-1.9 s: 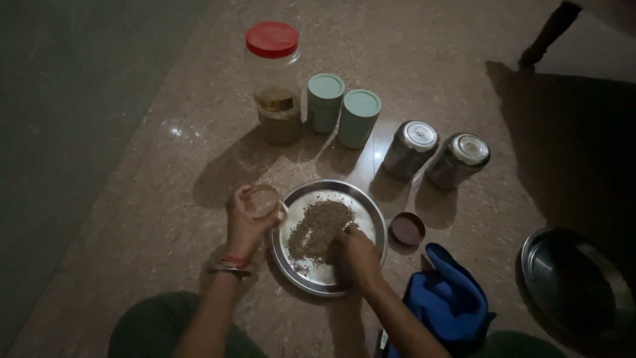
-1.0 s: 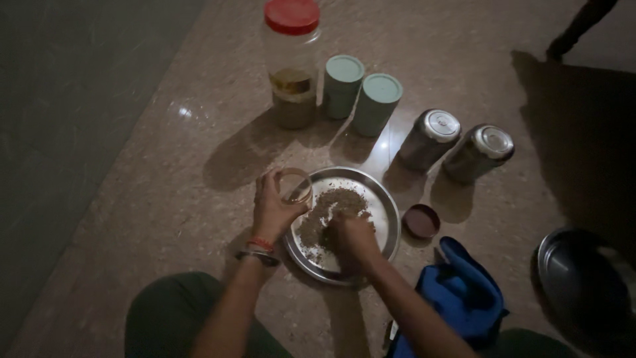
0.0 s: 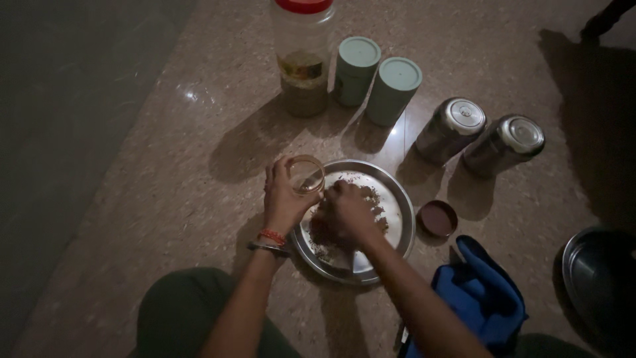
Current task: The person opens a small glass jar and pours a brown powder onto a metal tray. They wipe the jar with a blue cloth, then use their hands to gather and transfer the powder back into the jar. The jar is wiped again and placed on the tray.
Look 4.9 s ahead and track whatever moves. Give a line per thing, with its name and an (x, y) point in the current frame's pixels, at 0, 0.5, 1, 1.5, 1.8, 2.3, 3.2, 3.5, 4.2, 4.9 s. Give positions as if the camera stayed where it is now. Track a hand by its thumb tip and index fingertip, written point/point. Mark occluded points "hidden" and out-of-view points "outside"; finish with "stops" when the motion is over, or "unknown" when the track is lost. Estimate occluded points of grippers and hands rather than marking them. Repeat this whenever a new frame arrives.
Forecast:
small glass jar: (305, 176) (303, 174) (305, 177) (306, 176) (306, 177) (309, 178) (343, 200) (350, 205) (346, 208) (323, 182)
left hand: (322, 193)/(290, 155) (321, 194)/(287, 155) (322, 196)/(290, 158) (323, 197)/(293, 157) (324, 197)/(291, 156) (326, 198)/(296, 159) (352, 219)/(340, 175) (345, 221)/(345, 180) (342, 221)/(345, 179) (342, 202)/(306, 163)
right hand: (320, 215)/(324, 195) (355, 233)/(355, 221) (351, 250)/(364, 206) (365, 215)/(358, 211) (369, 220)/(358, 209) (340, 243)/(339, 219) (379, 196)/(374, 190) (353, 193)/(348, 186) (353, 192)/(348, 188) (356, 243)/(365, 221)

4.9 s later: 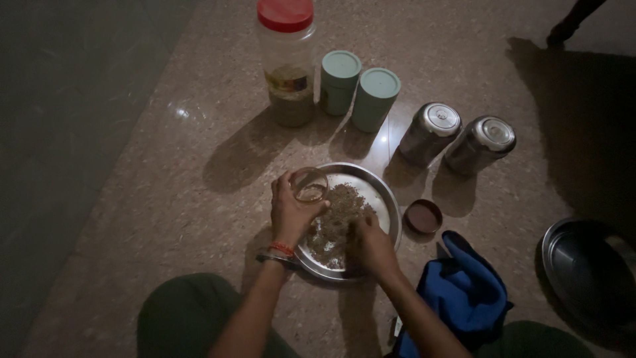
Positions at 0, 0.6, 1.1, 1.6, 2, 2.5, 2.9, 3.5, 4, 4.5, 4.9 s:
small glass jar: (310, 188) (311, 190) (319, 198) (326, 208) (321, 205) (308, 192) (305, 189) (311, 194) (325, 203) (321, 201) (298, 187)
left hand: (329, 206)/(293, 171) (328, 208)/(295, 171) (331, 216)/(309, 176) (330, 221)/(321, 182) (324, 212)/(318, 179) (325, 211)/(294, 174) (322, 206)/(291, 172) (325, 212)/(296, 174) (331, 216)/(320, 181) (331, 217)/(312, 179) (313, 205)/(285, 171)
right hand: (346, 246)/(354, 224) (337, 233)/(335, 231) (349, 224)/(348, 219) (332, 196)/(328, 190) (328, 191)/(326, 192) (348, 218)/(346, 197) (323, 240)/(330, 217) (340, 222)/(340, 220) (331, 192)/(329, 188) (331, 189)/(329, 184) (340, 187)/(337, 181)

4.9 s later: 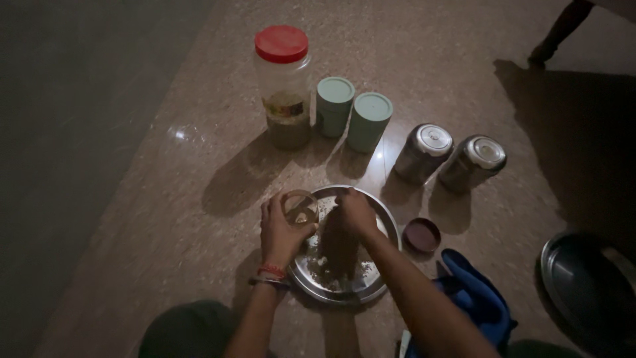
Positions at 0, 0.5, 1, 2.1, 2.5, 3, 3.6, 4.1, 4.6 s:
small glass jar: (299, 210) (301, 209) (305, 211) (320, 222) (321, 222) (311, 212) stops
left hand: (315, 227)/(286, 194) (318, 227)/(287, 192) (321, 231)/(290, 193) (335, 236)/(314, 195) (336, 238)/(317, 196) (328, 230)/(297, 191) (323, 229)/(292, 192) stops
right hand: (340, 208)/(337, 202) (339, 247)/(332, 242) (335, 253)/(329, 236) (321, 212)/(313, 208) (322, 213)/(316, 210) (359, 251)/(367, 228) (329, 252)/(333, 234) (331, 255)/(319, 235) (335, 249)/(332, 246)

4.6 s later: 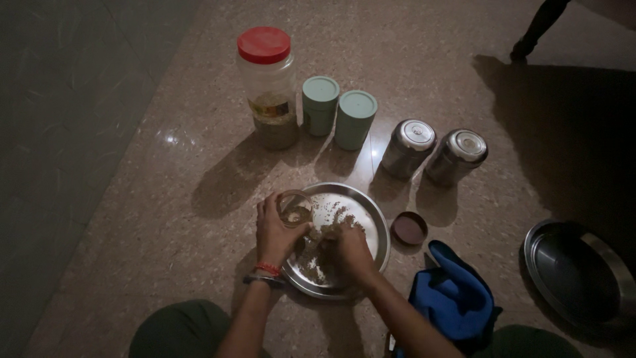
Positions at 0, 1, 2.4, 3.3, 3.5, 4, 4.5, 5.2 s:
small glass jar: (295, 210) (310, 224) (291, 205) (297, 212) (307, 216) (310, 219) (302, 214) (300, 212)
left hand: (312, 228)/(279, 193) (320, 237)/(304, 197) (310, 220)/(272, 186) (314, 225)/(280, 191) (318, 226)/(292, 196) (311, 227)/(305, 198) (319, 230)/(285, 192) (317, 229)/(283, 194)
right hand: (325, 247)/(322, 244) (309, 205)/(305, 205) (304, 263)/(302, 229) (332, 209)/(331, 202) (315, 207)/(312, 201) (311, 220)/(304, 214) (356, 226)/(356, 214) (317, 265)/(318, 231)

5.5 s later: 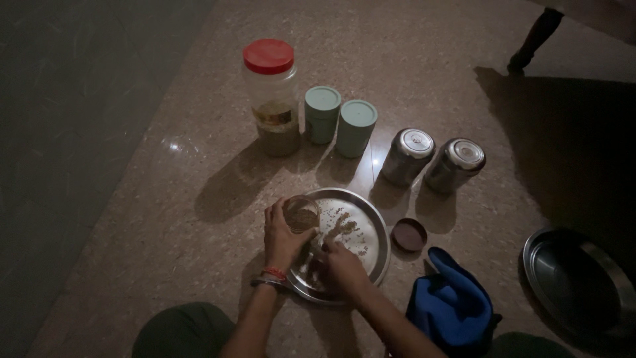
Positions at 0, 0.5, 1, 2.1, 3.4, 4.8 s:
right hand: (321, 269)/(312, 253) (328, 242)/(327, 239) (305, 216)/(301, 207) (328, 260)/(331, 249) (325, 256)/(320, 254) (358, 235)/(357, 230)

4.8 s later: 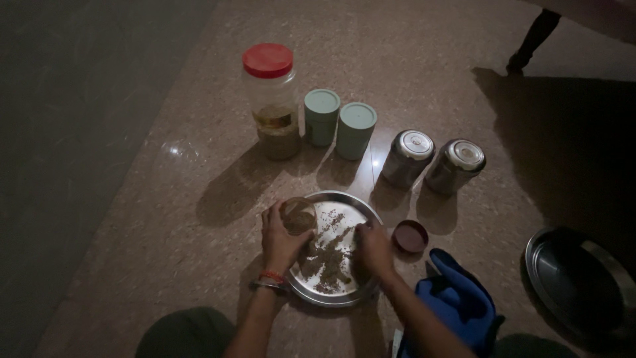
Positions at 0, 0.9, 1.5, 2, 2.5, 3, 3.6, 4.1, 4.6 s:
small glass jar: (298, 217) (296, 216) (294, 216) (291, 214) (288, 212) stops
left hand: (314, 233)/(282, 199) (314, 233)/(279, 200) (312, 232)/(278, 199) (311, 230)/(276, 198) (307, 227)/(269, 197) stops
right hand: (359, 238)/(357, 233) (332, 222)/(334, 222) (342, 209)/(346, 213) (343, 212)/(341, 208) (330, 231)/(327, 214) (325, 244)/(320, 233) (327, 245)/(327, 220) (333, 246)/(341, 226) (329, 241)/(333, 214)

